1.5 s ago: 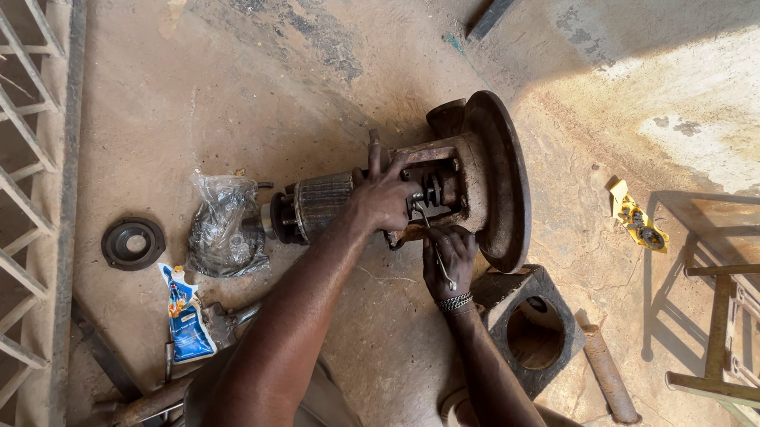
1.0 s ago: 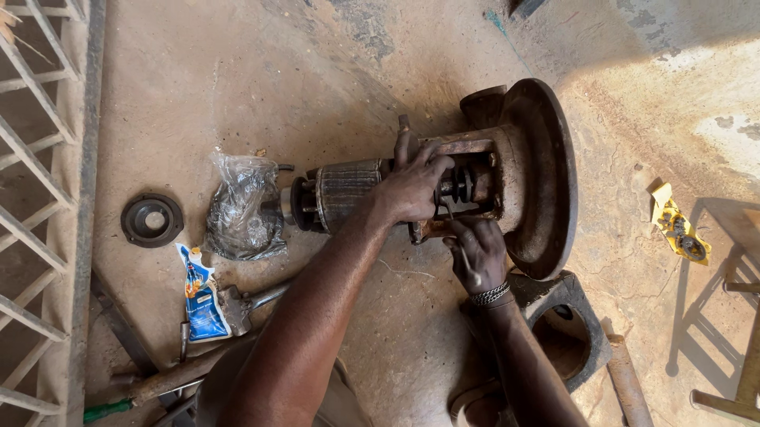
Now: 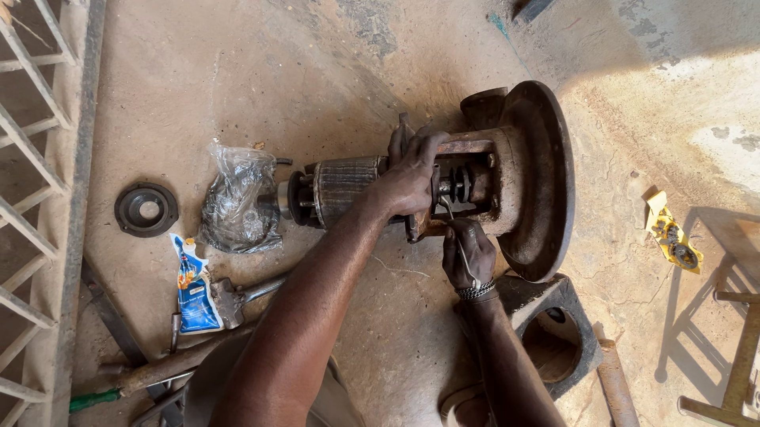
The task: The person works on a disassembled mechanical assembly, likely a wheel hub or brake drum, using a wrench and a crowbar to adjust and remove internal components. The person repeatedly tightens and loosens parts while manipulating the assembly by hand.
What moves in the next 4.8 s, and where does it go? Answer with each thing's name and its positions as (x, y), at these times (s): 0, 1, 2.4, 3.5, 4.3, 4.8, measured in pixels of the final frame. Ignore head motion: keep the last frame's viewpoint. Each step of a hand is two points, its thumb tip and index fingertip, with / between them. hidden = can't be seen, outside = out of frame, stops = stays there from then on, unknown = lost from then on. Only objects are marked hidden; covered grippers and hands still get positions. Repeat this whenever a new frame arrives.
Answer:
silver ring spanner: (460, 243) (455, 247) (448, 144) (458, 203) (458, 239) (459, 233)
left hand: (417, 196)/(439, 134) (414, 200)/(425, 194) (414, 183)/(422, 161) (420, 202)/(437, 143) (421, 195)/(433, 133) (422, 193)/(434, 131)
right hand: (451, 229)/(450, 221) (446, 237)/(445, 227) (437, 150)/(439, 152) (449, 194)/(445, 190) (450, 228)/(451, 222) (448, 223)/(446, 217)

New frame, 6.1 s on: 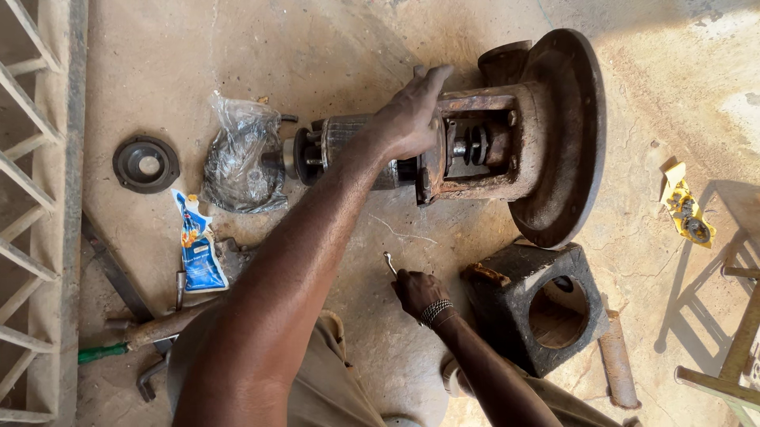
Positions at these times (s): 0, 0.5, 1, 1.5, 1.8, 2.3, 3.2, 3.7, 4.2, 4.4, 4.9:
rusty pump housing with motor rotor: (457, 147) (470, 144) (499, 137) (495, 139) (510, 143) (504, 143) (517, 147) (513, 152) (509, 157) (508, 159) (506, 152)
silver ring spanner: (398, 275) (403, 279) (409, 284) (428, 289) (440, 292) (459, 298) (439, 279) (423, 265) stops
L-shaped steel bar: (160, 368) (160, 368) (160, 368) (160, 368) (160, 368) (160, 368) (160, 368) (160, 368) (281, 332) (322, 320) (455, 291)
left hand: (424, 131)/(451, 63) (443, 92)/(445, 49) (442, 83)/(440, 54) (430, 130)/(438, 89) (482, 116)/(518, 74) (463, 149)/(524, 101) (499, 120)/(545, 95) unknown
right hand: (394, 284)/(404, 283) (406, 278)/(416, 271) (412, 228)/(421, 224) (421, 283)/(428, 280) (439, 298)/(445, 297) (456, 299)/(466, 305) (428, 286)/(437, 289) (315, 323)/(317, 311) (272, 359)/(275, 351) (374, 355)/(373, 352) (470, 347)/(472, 349)

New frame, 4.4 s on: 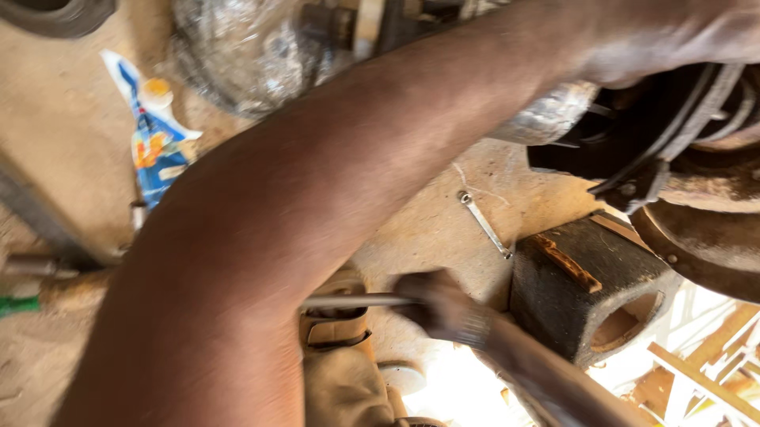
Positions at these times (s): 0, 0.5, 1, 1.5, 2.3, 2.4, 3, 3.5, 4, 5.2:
rusty pump housing with motor rotor: (695, 119) (705, 107) (713, 109) (730, 107) (736, 103) (735, 106) (742, 107) (744, 108) (744, 107) (706, 111)
L-shaped steel bar: (362, 300) (563, 306) (529, 245) (562, 251) (578, 252) (580, 248) (554, 265) (556, 243) (545, 259) (437, 258)
left hand: (675, 97)/(706, 65) (735, 81)/(737, 46) outside (722, 71)/(742, 34) (679, 36)/outside (685, 36)/outside (714, 51)/outside (730, 32)/outside (699, 36)/outside (707, 47)/(704, 41)
right hand: (395, 310)/(393, 306) (511, 328)/(510, 327) (532, 293)/(535, 285) (569, 289)/(556, 288) (585, 298)/(579, 288) (590, 301)/(583, 291) (562, 313)/(553, 306) (549, 276)/(536, 273) (550, 278)/(544, 278) (450, 285)/(457, 284)

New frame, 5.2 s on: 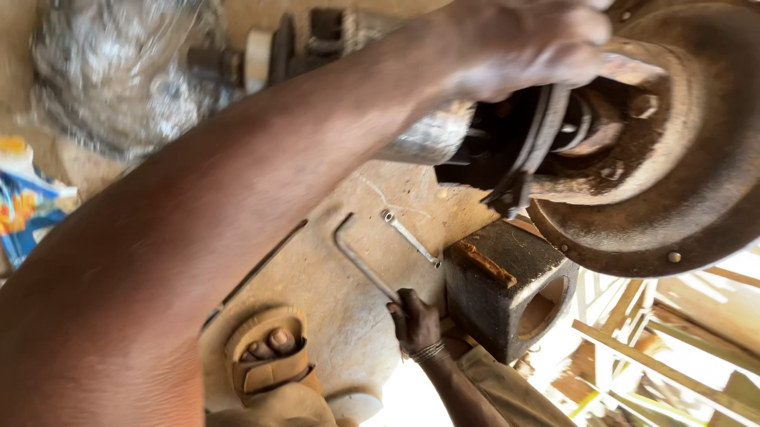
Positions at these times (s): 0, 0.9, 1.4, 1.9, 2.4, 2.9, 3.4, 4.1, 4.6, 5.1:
rusty pump housing with motor rotor: (564, 125) (531, 124) (537, 121) (520, 120) (516, 122) (494, 117) (490, 107) (500, 112) stops
silver ring spanner: (411, 238) (411, 238) (411, 238) (384, 231) (382, 245) (401, 257) stops
L-shaped steel bar: (374, 279) (364, 276) (364, 276) (364, 276) (364, 276) (343, 271) (547, 294) (529, 247) (544, 254) (566, 255)
left hand: (556, 74)/(551, 70) (496, 57)/(496, 74) (503, 53)/(515, 75) (464, 55)/(496, 77) (465, 63)/(493, 94) (457, 62)/(469, 78) (417, 37)/(464, 51) (429, 52)/(475, 61) (434, 63)/(474, 61) (430, 58)/(474, 62)
right hand: (392, 303)/(398, 300) (522, 148)/(512, 129) (513, 147)/(509, 136) (393, 250)/(403, 228) (374, 263)/(381, 256) (337, 284)/(346, 269) (453, 313)/(477, 277) (446, 260)/(478, 230) (453, 263)/(486, 234) (456, 264)/(488, 235)

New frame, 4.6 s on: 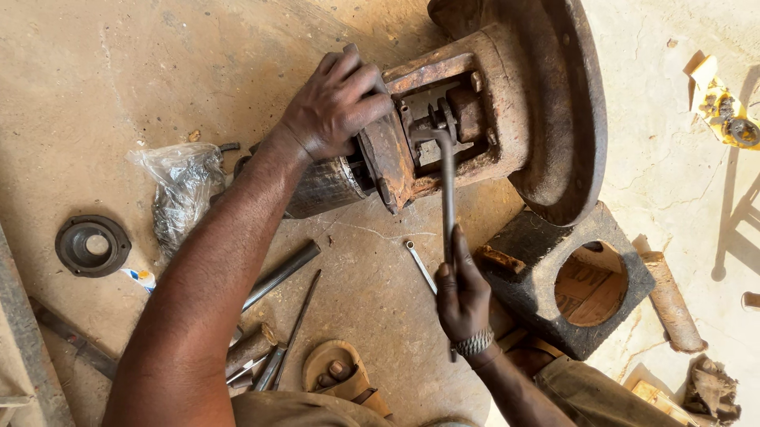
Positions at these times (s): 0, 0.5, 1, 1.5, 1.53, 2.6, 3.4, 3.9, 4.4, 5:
rusty pump housing with motor rotor: (433, 128) (433, 128) (435, 129) (431, 130) (431, 130) (454, 115) (460, 115) (451, 126) (446, 130) (446, 131)
silver ring spanner: (425, 275) (425, 275) (425, 275) (425, 275) (425, 275) (443, 281) (439, 305) (465, 206) (489, 201) (446, 210)
L-shaped steel bar: (449, 231) (476, 224) (482, 221) (434, 293) (424, 303) (383, 318) stops
left hand: (367, 124)/(382, 111) (361, 124)/(380, 112) (357, 111)/(383, 108) (362, 123)/(379, 111) (364, 124)/(379, 111) (410, 121)/(462, 72) (434, 134)/(485, 54) (385, 131)/(421, 98) (365, 128)/(404, 105) (369, 129)/(401, 106)
right hand: (455, 267)/(472, 230) (461, 267)/(481, 230) (458, 265)/(479, 225) (438, 318)/(435, 319) (431, 324)/(431, 322) (450, 287)/(459, 278) (467, 310)/(456, 302) (487, 201)/(482, 190) (540, 205)/(508, 196) (464, 224)/(455, 205)

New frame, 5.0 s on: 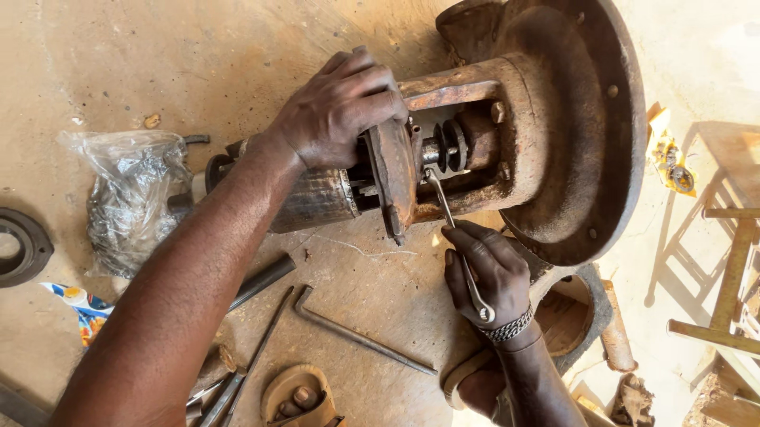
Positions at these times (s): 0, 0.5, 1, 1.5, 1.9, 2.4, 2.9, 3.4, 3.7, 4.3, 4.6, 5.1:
silver ring spanner: (458, 244) (457, 243) (497, 157) (447, 88) (502, 180) (452, 244) (469, 83) (470, 230) (459, 240) (459, 75) (482, 227) (466, 229)
left hand: (359, 134)/(400, 117) (360, 127)/(399, 117) (359, 126)/(400, 114) (359, 124)/(399, 112) (365, 123)/(401, 113) (355, 129)/(394, 117) (360, 127)/(393, 114) (367, 117)/(397, 114) (361, 123)/(399, 116) (358, 124)/(397, 113) (357, 124)/(397, 116) (375, 114)/(398, 112)
right hand: (458, 251)/(453, 231) (443, 226)/(441, 212) (458, 147)/(461, 150) (436, 110)/(438, 123) (467, 163)/(467, 164) (438, 205)/(437, 198) (446, 108)/(449, 116) (449, 197)/(452, 194) (445, 204)/(447, 201) (446, 90)/(453, 106) (463, 184)/(463, 191) (436, 185)/(438, 182)

